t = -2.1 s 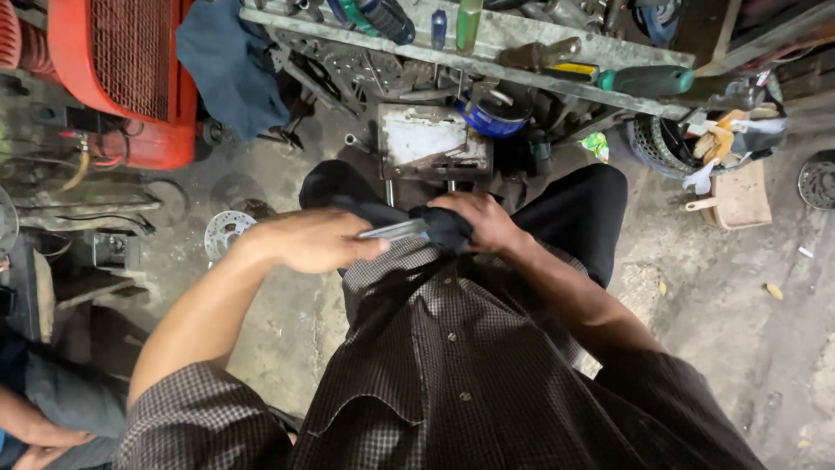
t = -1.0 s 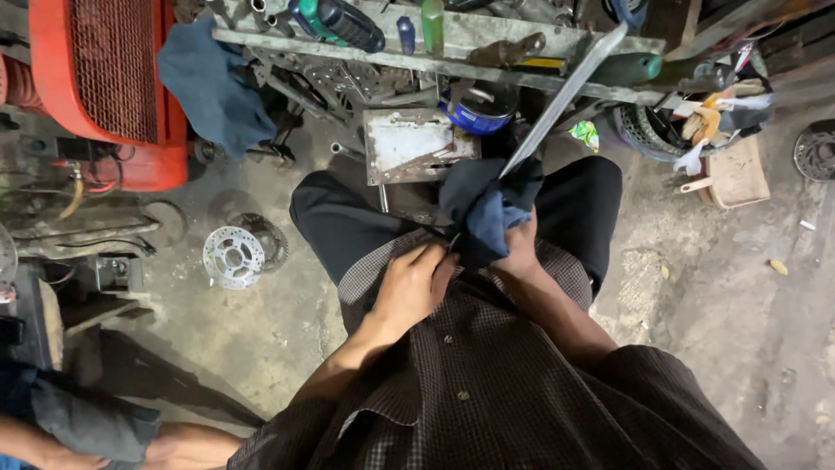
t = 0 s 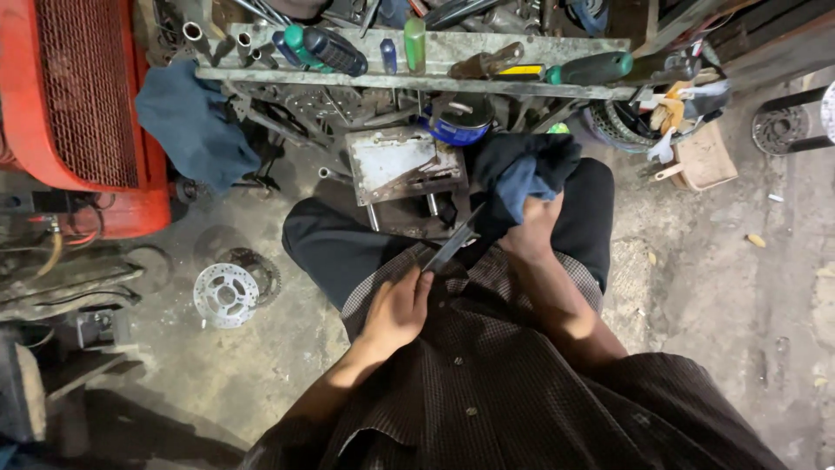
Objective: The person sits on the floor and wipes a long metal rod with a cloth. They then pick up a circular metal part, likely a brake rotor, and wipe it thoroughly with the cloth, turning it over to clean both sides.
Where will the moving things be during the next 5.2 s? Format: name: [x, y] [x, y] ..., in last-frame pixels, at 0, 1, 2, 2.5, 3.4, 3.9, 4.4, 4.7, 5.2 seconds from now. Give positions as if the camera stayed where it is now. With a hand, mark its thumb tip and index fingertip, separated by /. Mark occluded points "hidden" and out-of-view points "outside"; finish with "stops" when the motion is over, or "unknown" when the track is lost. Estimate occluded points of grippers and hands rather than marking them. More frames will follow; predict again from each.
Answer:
long flat metal rod: [472, 225] [444, 222] [467, 219] [472, 227] [469, 204] [459, 202] [470, 169] [449, 160] [400, 216]
black and blue wiping cloth: [524, 172] [517, 175] [540, 170] [522, 175] [506, 169] [482, 177] [477, 181] [452, 198] [437, 235]
left hand: [424, 276]/[425, 285] [387, 272]/[381, 291] [425, 275]/[433, 299] [430, 275]/[436, 287] [431, 271]/[438, 280] [432, 268]/[434, 288] [429, 263]/[435, 287] [421, 257]/[429, 272] [387, 172]/[406, 175]
right hand: [531, 176]/[516, 166] [531, 182]/[521, 175] [546, 171]/[539, 165] [536, 174]/[533, 158] [518, 170]/[507, 166] [481, 181]/[481, 176] [476, 188]/[477, 178] [458, 198]/[461, 185] [430, 235]/[426, 210]

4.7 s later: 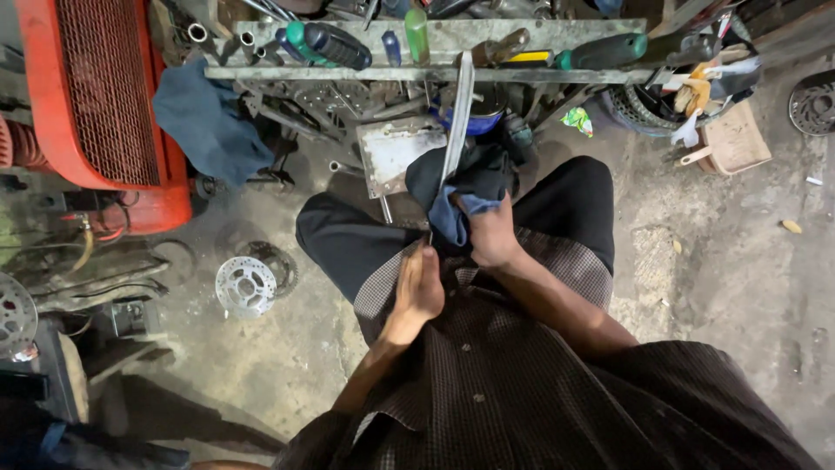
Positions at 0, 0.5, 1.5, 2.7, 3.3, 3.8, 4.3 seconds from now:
long flat metal rod: [454, 150] [403, 208] [302, 206] [294, 224] [351, 191] [352, 186] [423, 167]
black and blue wiping cloth: [457, 189] [441, 227] [463, 192] [455, 197] [415, 240] [430, 251] [445, 217]
left hand: [428, 249]/[437, 264] [386, 164]/[407, 167] [171, 187]/[224, 189] [146, 217]/[212, 228] [249, 152]/[312, 160] [270, 94]/[323, 119] [365, 93]/[416, 96]
right hand: [463, 189]/[465, 176] [434, 227]/[429, 201] [461, 202]/[462, 183] [466, 208]/[451, 192] [421, 259]/[402, 229] [436, 263]/[412, 220] [445, 228]/[435, 206]

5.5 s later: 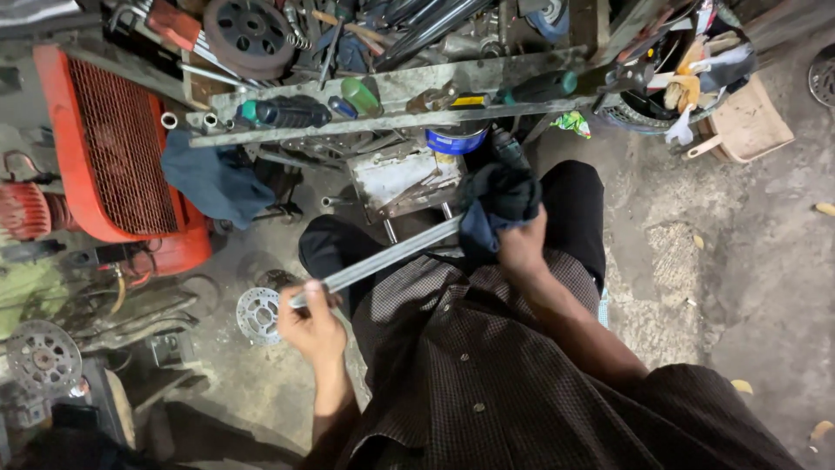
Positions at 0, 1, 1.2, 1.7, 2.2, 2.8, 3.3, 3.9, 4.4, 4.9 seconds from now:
long flat metal rod: [385, 258] [380, 241] [381, 234] [427, 183] [488, 159] [488, 118] [466, 120] [388, 241] [355, 260] [341, 247]
black and blue wiping cloth: [496, 206] [415, 241] [427, 243] [482, 231] [521, 218] [509, 197] [497, 206] [463, 252] [465, 210] [417, 257]
left hand: [318, 278]/[327, 286] [303, 222]/[344, 228] [291, 208]/[334, 219] [333, 202]/[370, 175] [493, 264]/[493, 254] [514, 272]/[525, 256] [513, 263]/[525, 246] [304, 234]/[332, 225] [255, 294]/[311, 275] [294, 240]/[349, 261]
right hand: [493, 202]/[495, 192] [412, 251]/[398, 214] [429, 252]/[412, 219] [488, 238]/[476, 219] [519, 214]/[513, 200] [511, 200]/[513, 178] [497, 204]/[497, 181] [473, 252]/[457, 239] [465, 210]/[458, 185] [426, 265]/[398, 246]

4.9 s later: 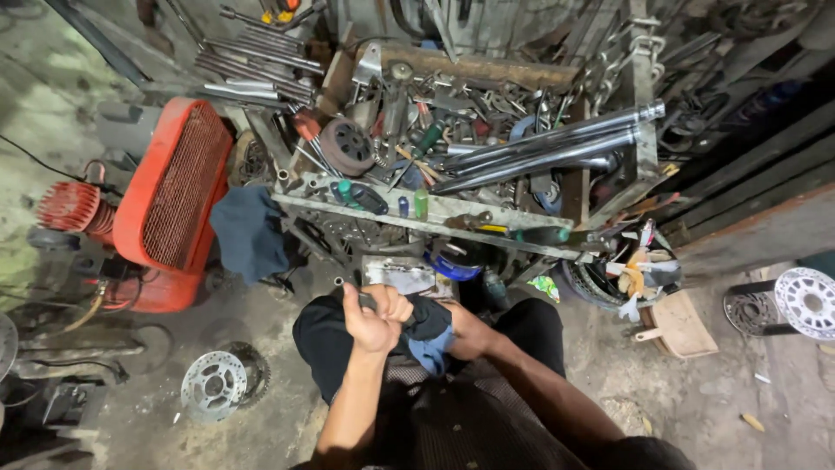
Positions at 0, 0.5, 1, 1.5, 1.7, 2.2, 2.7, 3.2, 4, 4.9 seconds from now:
long flat metal rod: [372, 303] [404, 315] [379, 314] [386, 286] [396, 298] [383, 312] [410, 317] [491, 281] [468, 336] [428, 302]
black and blue wiping cloth: [428, 332] [464, 335] [441, 344] [457, 342] [452, 335] [449, 343] [439, 329] [466, 329] [582, 328] [446, 333]
left hand: [342, 283]/[376, 316] [303, 286]/[340, 314] [358, 305]/[378, 330] [322, 249]/[367, 281] [314, 254]/[355, 263] [296, 267]/[342, 288] [357, 281]/[388, 299] [401, 302]/[411, 294] [400, 343]/[403, 360] [428, 309]/[423, 314]
right hand: [434, 341]/[416, 318] [484, 339]/[468, 315] [449, 345]/[434, 314] [464, 341]/[457, 319] [450, 322]/[443, 321] [450, 339]/[441, 335] [448, 338]/[441, 307] [458, 329]/[455, 309] [602, 297]/[579, 292] [439, 345]/[434, 301]

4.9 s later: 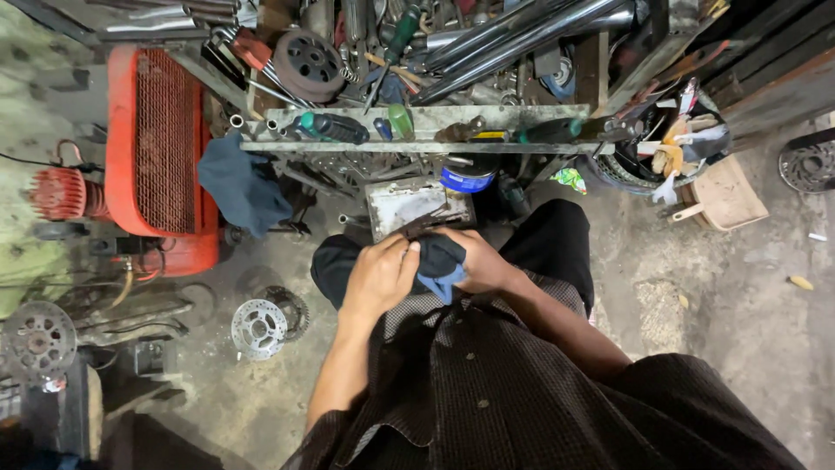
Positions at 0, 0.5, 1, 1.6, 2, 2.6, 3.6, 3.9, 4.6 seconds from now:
long flat metal rod: [415, 235] [399, 247] [365, 230] [409, 204] [410, 215] [350, 270] [333, 224] [333, 221] [438, 166]
black and blue wiping cloth: [440, 264] [464, 263] [425, 269] [462, 191] [439, 185] [425, 241] [392, 255] [399, 256] [439, 203]
left hand: [414, 244]/[410, 248] [349, 224]/[347, 237] [329, 225]/[366, 221] [390, 219]/[396, 224] [417, 224]/[415, 220] [406, 256]/[385, 256] [282, 208]/[330, 216] [263, 199]/[315, 199] [388, 242]/[422, 240]
right hand: [434, 276]/[421, 233] [468, 271]/[458, 240] [428, 277]/[425, 247] [451, 217]/[451, 194] [429, 186]/[450, 141] [440, 241]/[415, 212] [386, 261]/[381, 222] [397, 262]/[388, 237] [448, 185]/[444, 189]

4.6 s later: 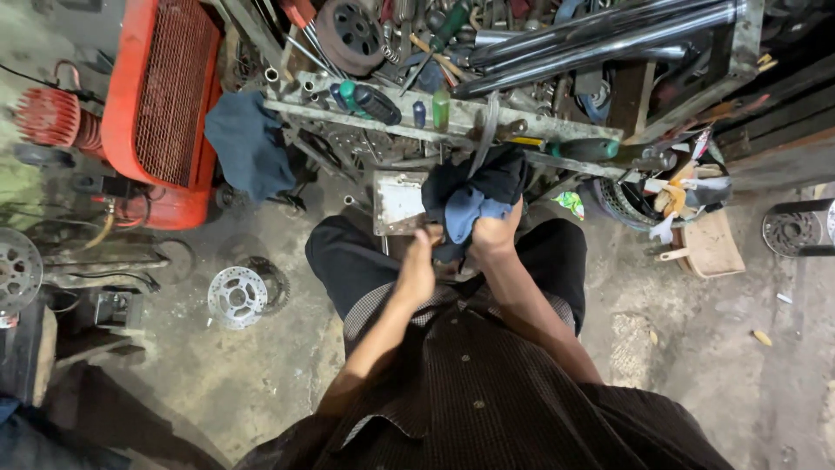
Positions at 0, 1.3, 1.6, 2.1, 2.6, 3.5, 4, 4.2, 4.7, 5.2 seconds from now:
long flat metal rod: [478, 159] [450, 173] [419, 168] [352, 191] [320, 155] outside outside outside hidden hidden
black and blue wiping cloth: [472, 196] [443, 198] [437, 214] [421, 252] [419, 251] [490, 229] [484, 224] [482, 224] [479, 220] [475, 230]
left hand: [411, 226]/[442, 230] [406, 250]/[424, 275] [366, 199]/[368, 189] [277, 119]/[316, 132] [289, 145]/[334, 161] [553, 27]/outside outside outside [563, 24]/[589, 14] [573, 17]/[576, 0]
right hand: [485, 180]/[481, 182] [478, 173]/[460, 173] [447, 210]/[448, 181] [416, 248]/[414, 222] [424, 250]/[422, 221] [495, 226]/[496, 211] [488, 221]/[488, 207] [488, 219]/[489, 203] [484, 214]/[483, 200] [481, 220]/[477, 211]

